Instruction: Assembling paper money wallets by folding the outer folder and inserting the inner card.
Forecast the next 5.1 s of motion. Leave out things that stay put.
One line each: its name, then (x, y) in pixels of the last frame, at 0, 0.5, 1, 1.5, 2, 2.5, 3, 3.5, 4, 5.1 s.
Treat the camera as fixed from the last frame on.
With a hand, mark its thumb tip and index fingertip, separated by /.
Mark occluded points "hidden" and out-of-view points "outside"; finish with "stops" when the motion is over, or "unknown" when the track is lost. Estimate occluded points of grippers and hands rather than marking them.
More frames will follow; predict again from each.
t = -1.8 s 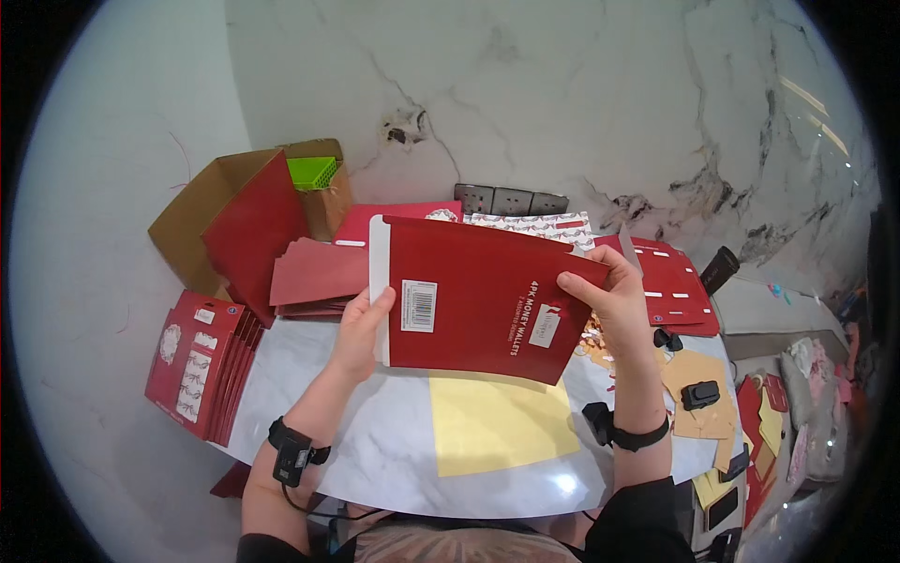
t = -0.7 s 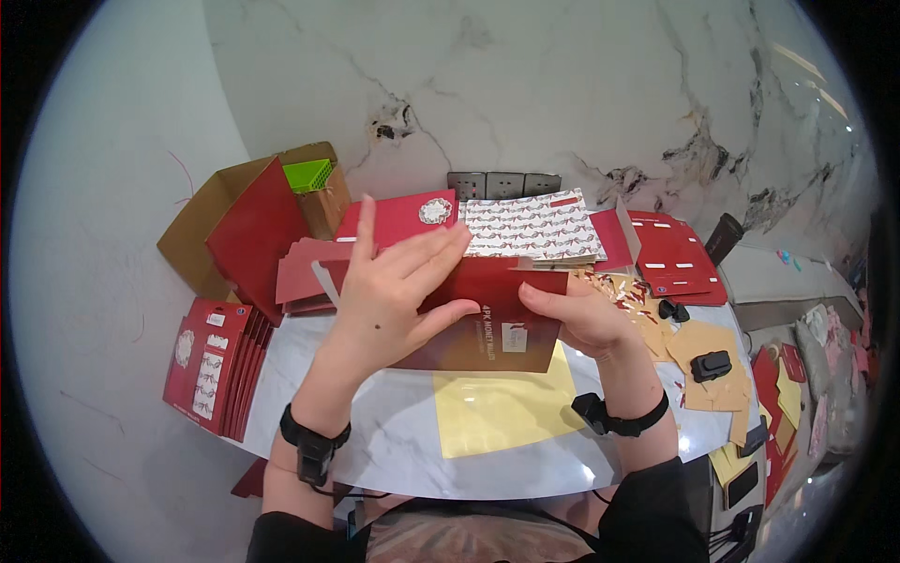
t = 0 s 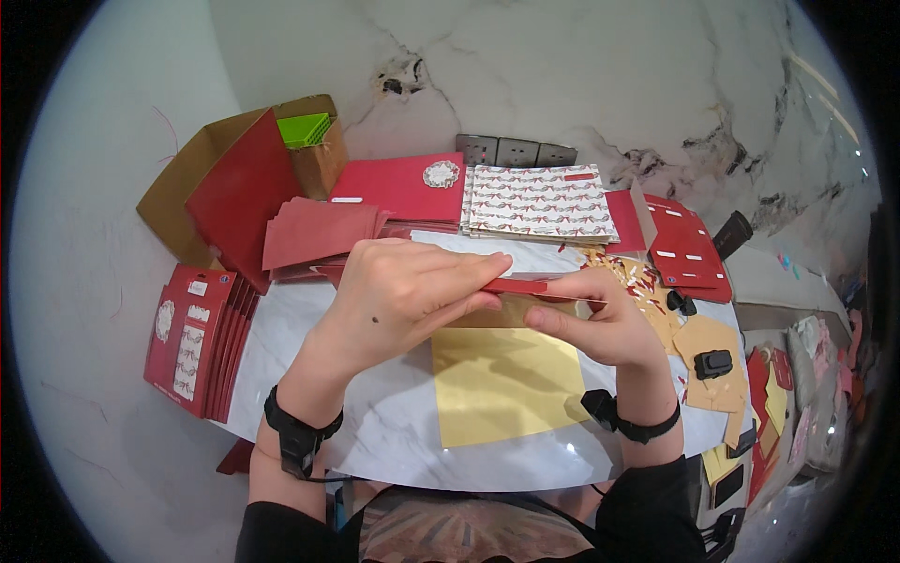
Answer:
red money wallet packaging folder: (485, 310) (506, 299) (505, 295) (505, 308) (502, 324) (506, 328) (508, 309) (517, 294) (517, 295) (515, 255)
left hand: (485, 305)/(501, 260) (502, 316)/(515, 265) (409, 264)/(430, 202) (408, 243)/(426, 215) (442, 260)/(465, 257) (438, 298)/(471, 283) (451, 275)/(455, 250) (467, 292)/(488, 255) (478, 279)/(488, 244) (445, 246)/(459, 246)
right hand: (533, 328)/(517, 299) (555, 299)/(546, 277) (604, 260)/(602, 240) (626, 254)/(624, 239) (538, 320)/(543, 255) (538, 311)/(539, 285) (576, 291)/(576, 263) (569, 298)/(561, 264) (567, 286)/(557, 257) (573, 273)/(593, 223)

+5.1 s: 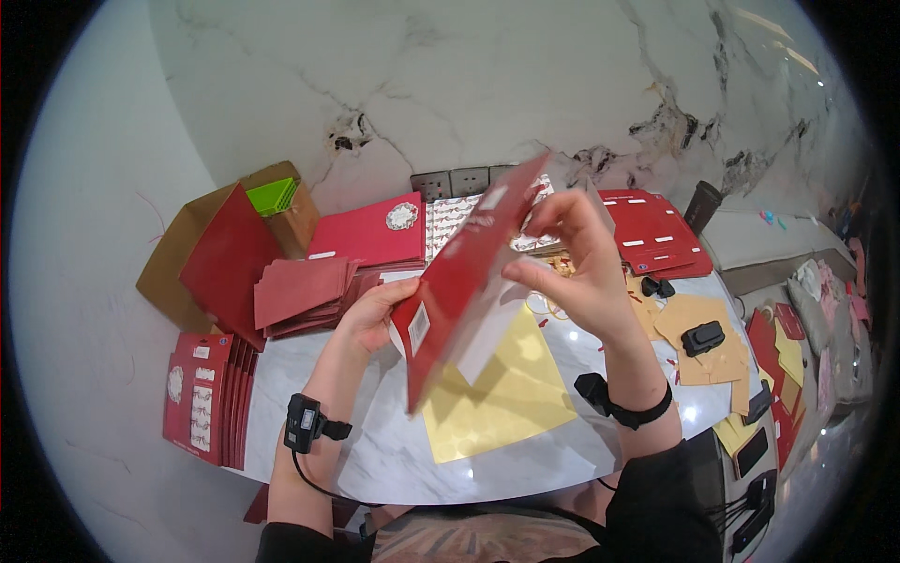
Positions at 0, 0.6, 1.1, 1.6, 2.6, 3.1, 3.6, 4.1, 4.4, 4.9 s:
red money wallet packaging folder: (467, 279) (464, 334) (436, 283) (441, 300) (445, 317) (453, 331) (445, 370) (445, 376) (453, 336) (443, 341)
left hand: (412, 282)/(426, 280) (426, 310)/(435, 310) (351, 274)/(364, 271) (385, 272)/(397, 226) (434, 320)/(433, 289) (442, 330)/(445, 294) (431, 324)/(434, 302) (408, 311)/(423, 289) (369, 319)/(382, 259) (402, 302)/(405, 287)
right hand: (505, 286)/(519, 236) (514, 352)/(512, 331) (505, 257)/(474, 256) (487, 261)/(466, 272) (490, 324)/(498, 291) (492, 314)/(478, 294) (500, 305)/(495, 295) (487, 317)/(480, 302) (521, 284)/(515, 267) (502, 299)/(496, 274)

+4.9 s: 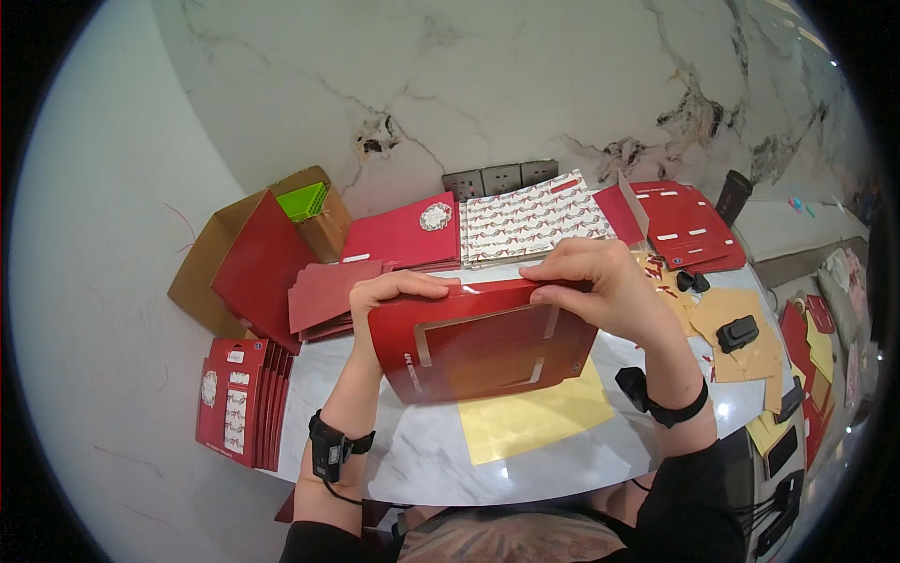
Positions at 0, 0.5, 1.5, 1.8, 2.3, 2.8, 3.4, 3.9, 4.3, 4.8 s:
red money wallet packaging folder: (481, 342) (494, 361) (516, 359) (526, 361) (494, 381) (491, 396) (470, 221) (475, 265) (480, 280) (478, 294)
left hand: (439, 304)/(441, 290) (465, 340)/(469, 320) (465, 329)/(469, 299) (475, 335)/(479, 305) (432, 302)/(439, 297) (418, 288)/(432, 294) (359, 235)/(359, 219) (368, 251)/(365, 224) (367, 251)/(363, 208) (356, 263)/(355, 226)
right hand: (539, 298)/(532, 273) (528, 327)/(517, 301) (538, 308)/(531, 288) (538, 308)/(538, 293) (548, 295)/(551, 287) (552, 289)/(551, 291) (585, 223)/(575, 222) (577, 232)/(575, 188) (577, 232)/(586, 184) (590, 245)/(590, 210)

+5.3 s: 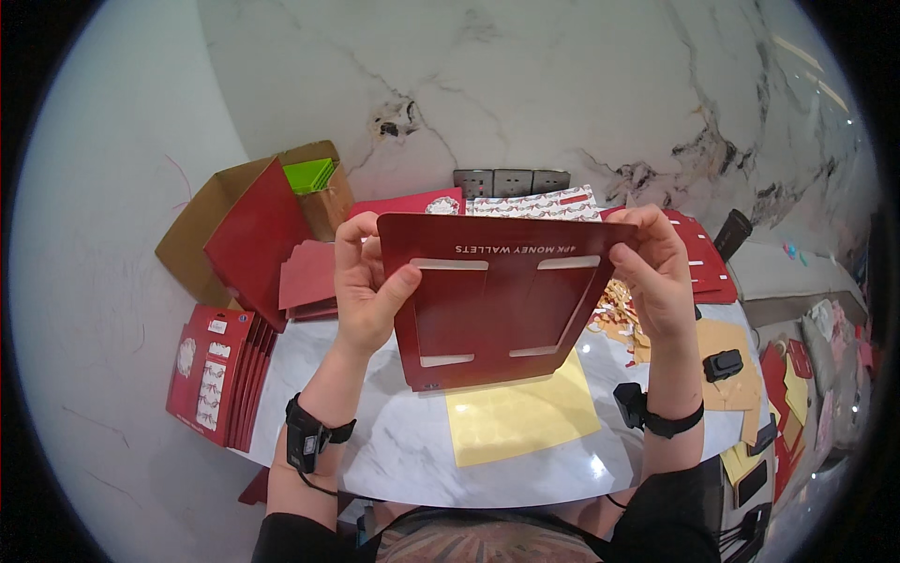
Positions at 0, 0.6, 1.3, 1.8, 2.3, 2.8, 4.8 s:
red money wallet packaging folder: (495, 300) (503, 313) (494, 316) (498, 307) (499, 321) (488, 335) (493, 347)
left hand: (414, 271)/(376, 222) (420, 267)/(410, 268) (394, 264)/(398, 270) (369, 248)/(359, 221) (425, 301)/(372, 222) (425, 287)/(413, 239) (438, 287)/(429, 241)
right hand: (614, 250)/(622, 227) (598, 257)/(603, 241) (594, 261)/(589, 226) (585, 265)/(580, 243) (581, 294)/(576, 245) (564, 311)/(563, 242) (568, 298)/(560, 273)

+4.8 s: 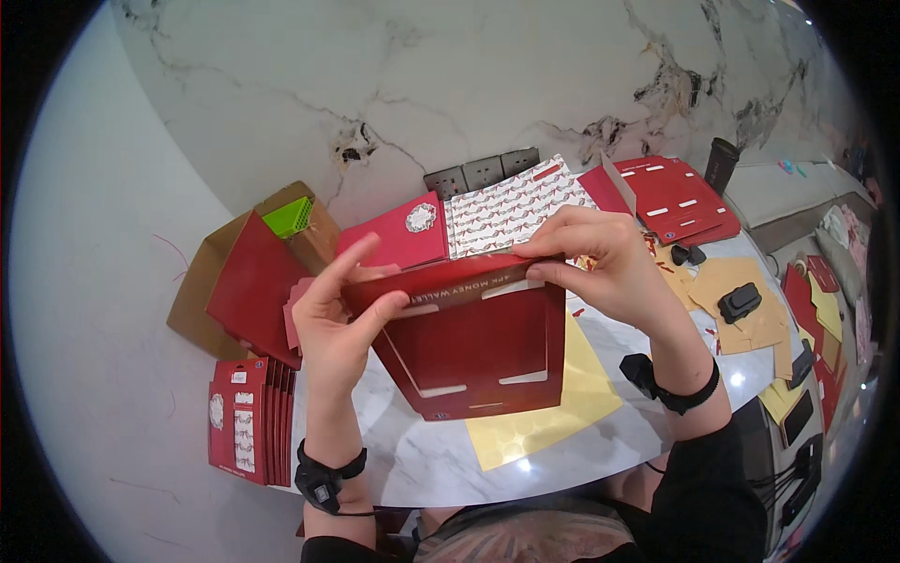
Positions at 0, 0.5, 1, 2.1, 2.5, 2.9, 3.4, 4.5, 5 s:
red money wallet packaging folder: (471, 341) (479, 334) (475, 346) (484, 344) (488, 341) (498, 350) (504, 348) (469, 311) (469, 324)
left hand: (405, 295)/(388, 254) (419, 293)/(405, 259) (413, 306)/(398, 269) (419, 298)/(410, 259) (425, 300)/(421, 274) (418, 294)/(426, 283) (404, 282)/(434, 269) (367, 280)/(329, 244) (375, 271)/(339, 239)
right hand: (539, 274)/(522, 252) (540, 269)/(523, 246) (535, 275)/(520, 255) (541, 269)/(531, 250) (544, 266)/(534, 244) (533, 270)/(528, 261) (546, 236)/(537, 198) (553, 224)/(569, 165) (553, 219)/(579, 196)

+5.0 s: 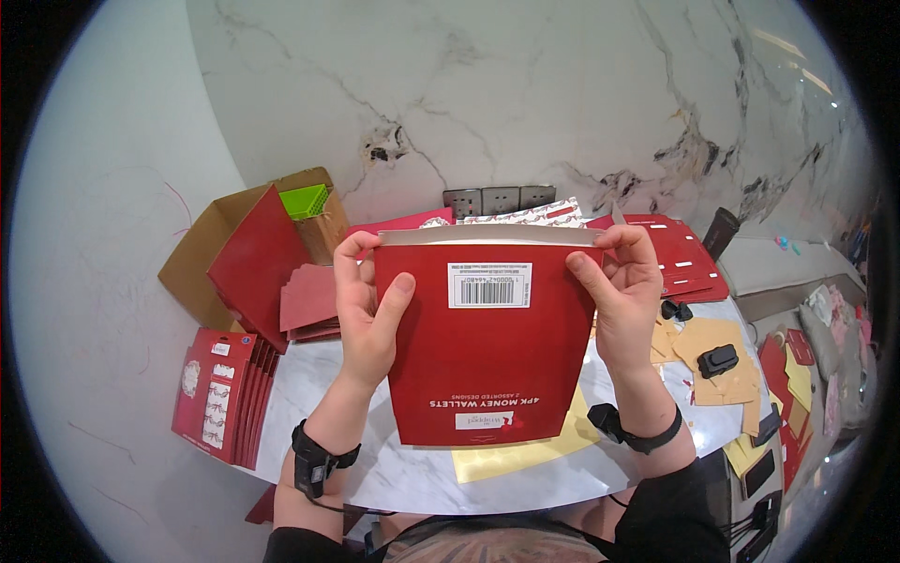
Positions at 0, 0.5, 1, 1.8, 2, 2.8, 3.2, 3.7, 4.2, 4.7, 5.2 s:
red money wallet packaging folder: (487, 341) (480, 344) (481, 341) (483, 335) (479, 345) (482, 357) (472, 357) (481, 370) (498, 378) (500, 353) (491, 376)
left hand: (405, 274)/(374, 235) (387, 255)/(382, 252) (381, 257)/(392, 258) (395, 251)/(434, 244) (389, 253)/(432, 246) (441, 310)/(433, 285) (429, 300)/(412, 283) (437, 312)/(425, 295) (444, 315)/(444, 296) (445, 296)/(438, 256) (461, 303)/(454, 268)
right hand: (578, 259)/(603, 243) (558, 267)/(577, 261) (570, 274)/(569, 254) (577, 260)/(577, 244) (567, 277)/(559, 257) (564, 284)/(545, 270) (544, 303)/(526, 270) (544, 304)/(526, 287) (548, 296)/(535, 280) (564, 278)/(552, 260) (529, 315)/(527, 283)

